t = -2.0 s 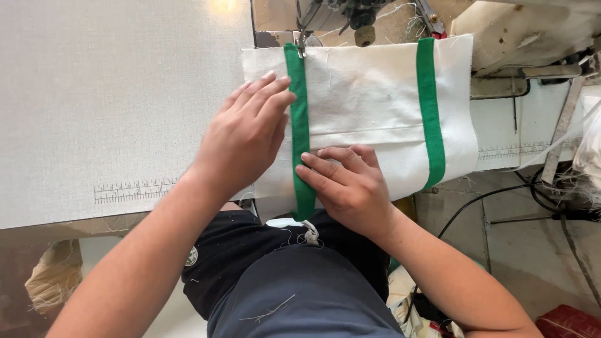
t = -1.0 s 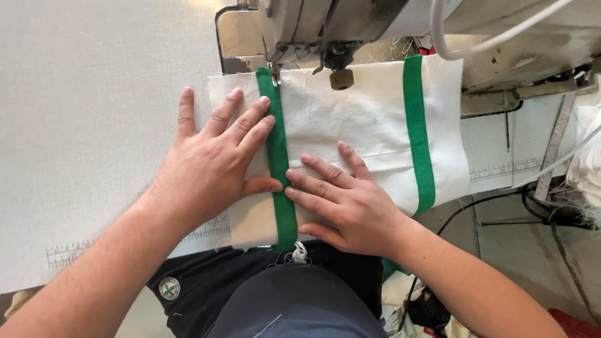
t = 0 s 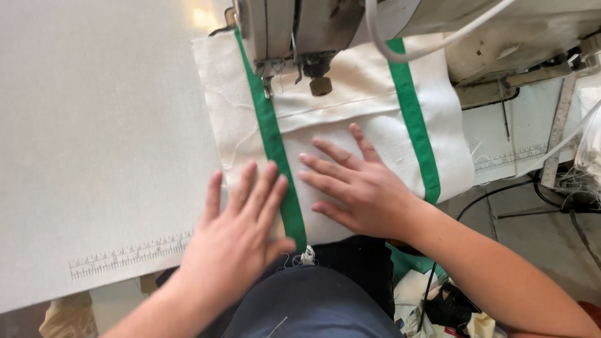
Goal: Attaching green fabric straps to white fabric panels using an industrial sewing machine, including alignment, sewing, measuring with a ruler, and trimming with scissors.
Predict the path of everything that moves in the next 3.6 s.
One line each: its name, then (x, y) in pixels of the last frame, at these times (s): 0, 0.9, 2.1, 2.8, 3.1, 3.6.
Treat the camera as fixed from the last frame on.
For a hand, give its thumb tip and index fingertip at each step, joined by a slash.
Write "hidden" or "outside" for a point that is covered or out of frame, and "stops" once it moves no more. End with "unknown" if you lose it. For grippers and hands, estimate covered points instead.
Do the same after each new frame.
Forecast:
white fabric panel with green straps: (333, 127) (332, 123) (335, 105) (332, 99) (332, 97) (323, 77)
left hand: (295, 243)/(285, 175) (284, 183)/(266, 128) (288, 202)/(267, 134) (284, 189)/(268, 140) (288, 204)/(270, 136) (282, 181)/(265, 111)
right hand: (311, 204)/(298, 169) (303, 221)/(285, 178) (311, 217)/(292, 196) (313, 223)/(299, 209) (321, 244)/(304, 226) (315, 224)/(297, 203)

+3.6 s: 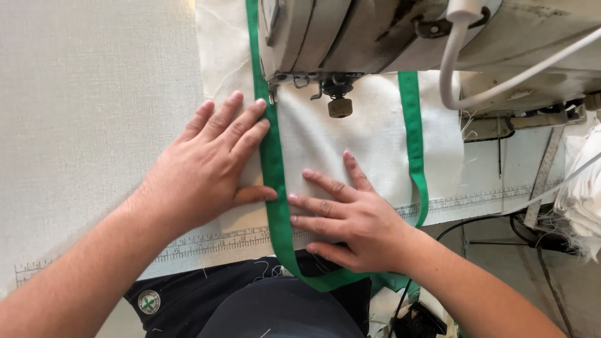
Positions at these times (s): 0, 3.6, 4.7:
white fabric panel with green straps: (333, 94) (320, 77) (153, 40)
left hand: (276, 197)/(266, 120) (241, 32)/(242, 11) (256, 130)/(264, 116)

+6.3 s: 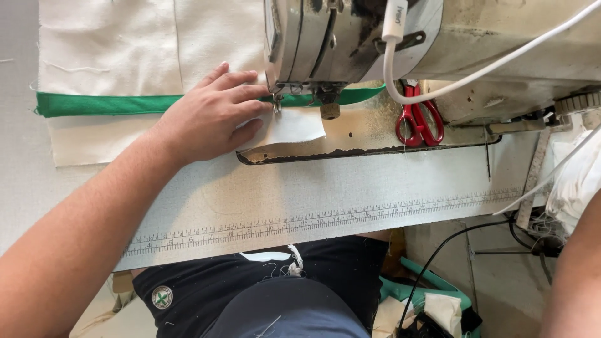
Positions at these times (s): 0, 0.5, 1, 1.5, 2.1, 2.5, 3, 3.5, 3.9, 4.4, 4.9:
white fabric panel with green straps: (169, 47) (145, 124) (197, 202) (197, 198) (198, 197) (191, 194) (187, 152) (189, 152) (196, 149) stops
red-handled scissors: (415, 105) (415, 105) (415, 105) (415, 105) (415, 105) (415, 105) (415, 105) (415, 105) (416, 108) (331, 291) (312, 260)
left hand: (260, 124)/(270, 111) (159, 169)/(125, 156) (207, 233)/(162, 177) (292, 241)/(281, 180) (293, 232)/(282, 171) (293, 236)/(283, 171) (290, 199)/(281, 136) (306, 196)/(268, 203) (276, 193)/(259, 211) (273, 190)/(258, 209) (277, 188)/(262, 205)

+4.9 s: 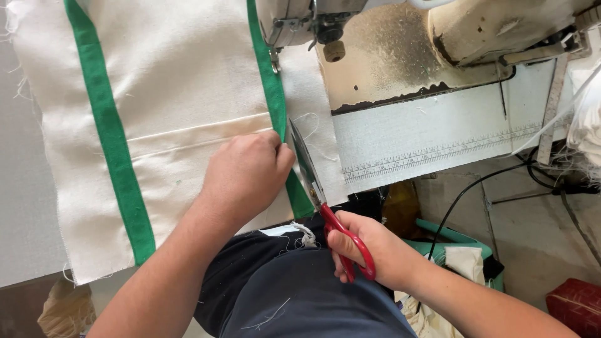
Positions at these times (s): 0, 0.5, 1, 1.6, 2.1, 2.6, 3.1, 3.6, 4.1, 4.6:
white fabric panel with green straps: (188, 115) (189, 116) (188, 118) (190, 118) (187, 119) (185, 117) (184, 112) (180, 81) (170, 58) (170, 37)
red-handled scissors: (326, 211) (324, 206) (436, 106) (438, 75) stops
left hand: (281, 147)/(268, 167) (281, 146)/(269, 167) (282, 168)/(283, 143) (304, 184)/(286, 123) (310, 197)/(286, 125) (308, 196)/(287, 127) (305, 200)/(283, 131) (296, 160)/(274, 91) (289, 136)/(270, 73) (289, 134)/(270, 77)
right hand: (327, 233)/(332, 246) (319, 228)/(329, 240) (413, 138)/(428, 148) (319, 133)/(319, 133) (312, 144)/(312, 138) (372, 138)/(369, 122) (326, 217)/(308, 196) (316, 180)/(300, 155) (309, 161)/(293, 135) (312, 155)/(296, 132)

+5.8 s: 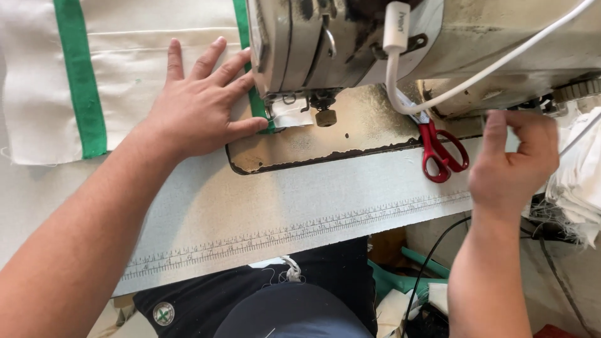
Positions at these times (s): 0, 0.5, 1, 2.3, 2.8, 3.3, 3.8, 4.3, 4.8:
white fabric panel with green straps: (155, 52) (158, 54) (161, 53) (135, 13) (21, 25) (30, 195) (60, 261) (75, 264) (74, 256)
red-handled scissors: (427, 130) (427, 130) (427, 130) (427, 130) (427, 130) (427, 130) (413, 163) (269, 284) (247, 259)
left hand: (271, 123)/(263, 67) (276, 126)/(257, 73) (267, 117)/(259, 67) (264, 90)/(257, 32) (194, 21)/outside (148, 151)/(97, 100) (228, 223)/(192, 180) (221, 234)/(183, 186) (223, 229)/(185, 181)
right hand: (488, 115)/(487, 118) (457, 134)/(489, 113) (462, 133)/(481, 119) unknown

